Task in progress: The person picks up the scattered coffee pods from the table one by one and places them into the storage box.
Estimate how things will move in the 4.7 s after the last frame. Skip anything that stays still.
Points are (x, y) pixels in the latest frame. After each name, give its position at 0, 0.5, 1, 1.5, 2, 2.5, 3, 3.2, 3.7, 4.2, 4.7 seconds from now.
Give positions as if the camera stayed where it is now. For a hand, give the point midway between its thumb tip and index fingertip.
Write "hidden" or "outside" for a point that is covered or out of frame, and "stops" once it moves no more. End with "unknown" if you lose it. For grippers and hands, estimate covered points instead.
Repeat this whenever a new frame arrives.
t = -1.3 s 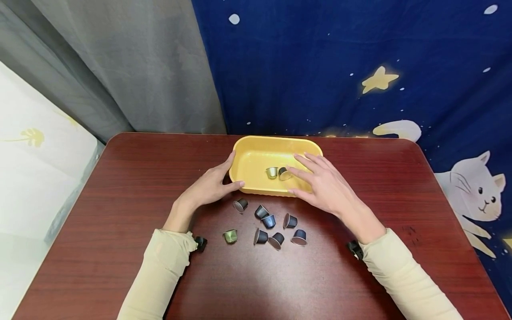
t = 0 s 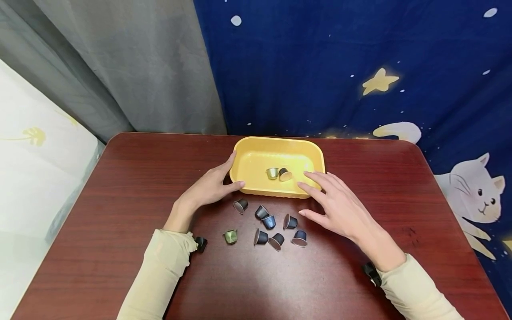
right hand: (296, 200) (297, 206) (304, 215) (303, 222) (300, 230) (297, 237) (295, 238) (295, 237) (295, 237) stops

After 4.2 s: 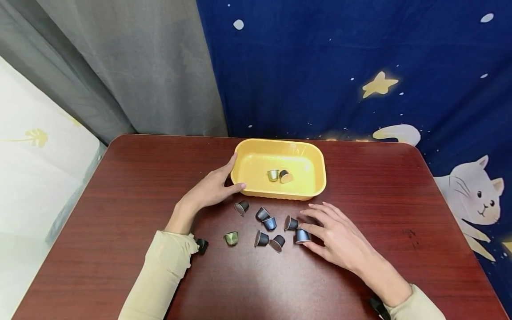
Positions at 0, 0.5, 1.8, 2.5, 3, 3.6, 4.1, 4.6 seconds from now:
blue coffee pod: (302, 236) (303, 234) (302, 215) (298, 202) (298, 192) (296, 181) (289, 176) (286, 176)
right hand: (297, 236) (298, 234) (296, 214) (293, 202) (294, 191) (292, 181) (286, 176) (281, 177)

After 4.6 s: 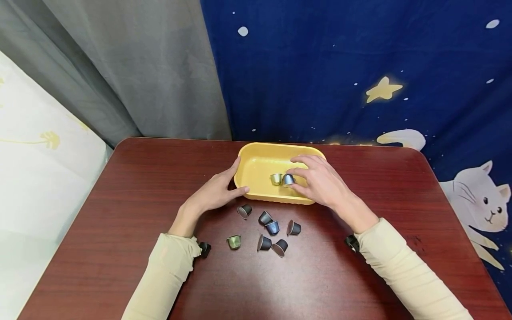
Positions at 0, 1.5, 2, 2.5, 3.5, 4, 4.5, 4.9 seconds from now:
blue coffee pod: (289, 180) (271, 181) stops
right hand: (284, 180) (265, 183) (264, 183) (265, 184) (264, 180) (265, 178) (269, 183) (275, 188)

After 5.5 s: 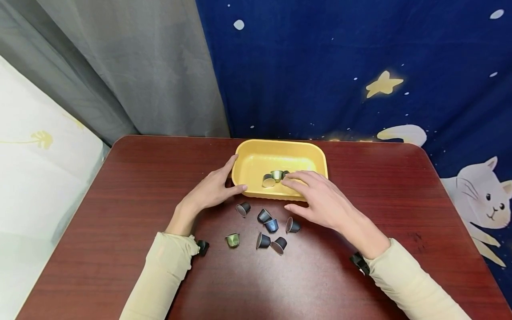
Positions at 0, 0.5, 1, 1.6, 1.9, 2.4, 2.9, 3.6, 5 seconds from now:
right hand: (280, 195) (285, 200) (289, 208) (291, 218) (291, 224) (289, 229) (289, 226) stops

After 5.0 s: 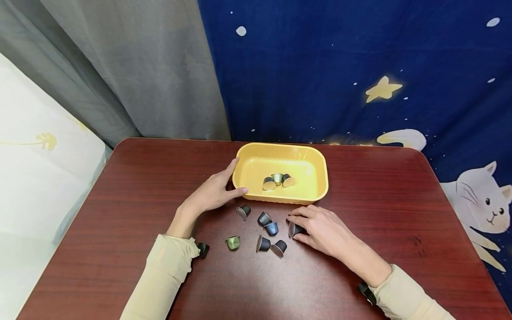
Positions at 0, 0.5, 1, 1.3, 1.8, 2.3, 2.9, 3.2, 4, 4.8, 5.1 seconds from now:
black coffee pod: (294, 229) (293, 228) (294, 223) (294, 219) (297, 208) (302, 194) (302, 186) (302, 182) (302, 175) (298, 171) (298, 170)
right hand: (286, 228) (285, 227) (286, 222) (286, 217) (290, 208) (294, 194) (295, 186) (295, 183) (296, 175) (292, 170) (291, 169)

